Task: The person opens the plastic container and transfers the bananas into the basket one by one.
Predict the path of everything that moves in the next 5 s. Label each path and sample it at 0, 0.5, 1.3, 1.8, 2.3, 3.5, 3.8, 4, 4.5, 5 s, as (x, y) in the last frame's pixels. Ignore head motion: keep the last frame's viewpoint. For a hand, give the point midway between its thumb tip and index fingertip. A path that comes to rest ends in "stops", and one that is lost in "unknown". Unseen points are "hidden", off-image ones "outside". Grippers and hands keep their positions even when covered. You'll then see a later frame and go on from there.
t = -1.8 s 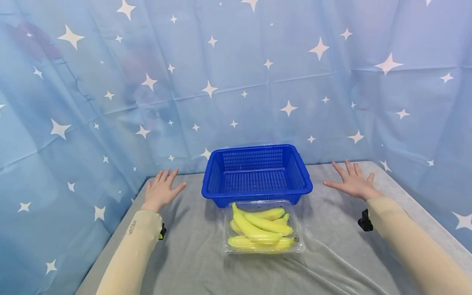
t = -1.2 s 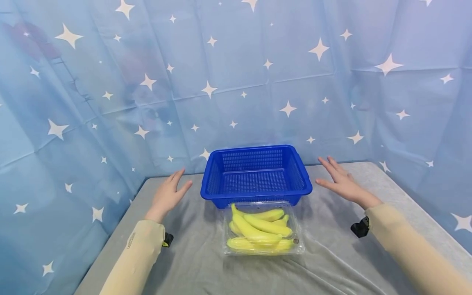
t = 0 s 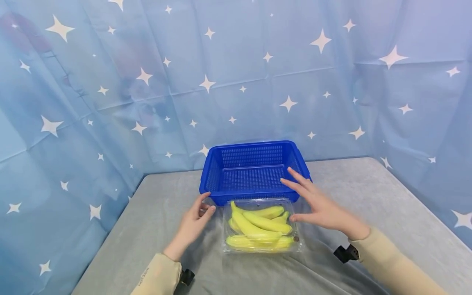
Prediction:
left hand: (218, 200) (225, 209) (231, 216) stops
right hand: (291, 200) (279, 216) (263, 231) (260, 236) (261, 241) (260, 240) stops

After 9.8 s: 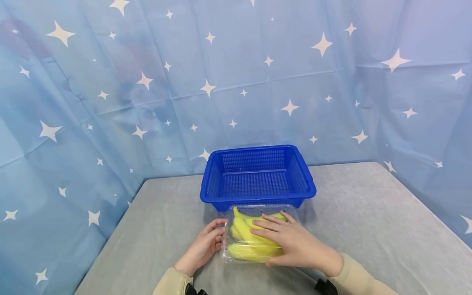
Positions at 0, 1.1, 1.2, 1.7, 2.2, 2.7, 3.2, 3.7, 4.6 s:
right hand: (264, 248) (272, 238) (273, 237) stops

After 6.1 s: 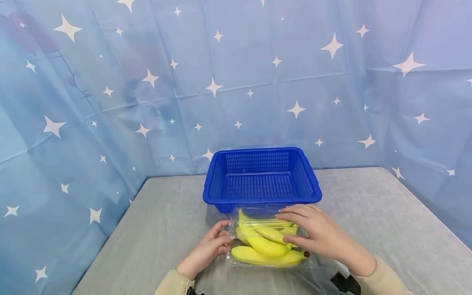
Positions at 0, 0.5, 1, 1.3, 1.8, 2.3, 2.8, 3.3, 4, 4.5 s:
right hand: (285, 229) (290, 225) (292, 224) (292, 224) (293, 223) (294, 222) (296, 222) (302, 216) (301, 212) (300, 208)

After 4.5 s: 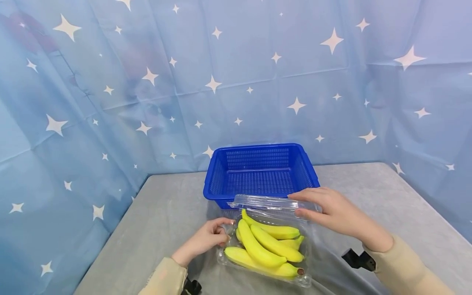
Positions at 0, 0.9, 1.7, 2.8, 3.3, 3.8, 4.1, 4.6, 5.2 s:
right hand: (299, 205) (302, 198) (309, 193) (318, 194) (322, 196) (323, 199) (326, 202) (328, 205) (330, 214)

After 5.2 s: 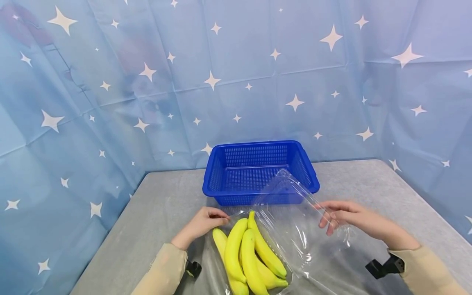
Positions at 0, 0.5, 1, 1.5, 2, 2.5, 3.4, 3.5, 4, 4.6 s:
left hand: (234, 222) (235, 218) (235, 215) (236, 213) (236, 213) (236, 213) (236, 211) (236, 211) (229, 207) (217, 211)
right hand: (329, 210) (331, 223) (331, 234) (334, 244) (335, 254) (335, 260) (333, 258) unknown

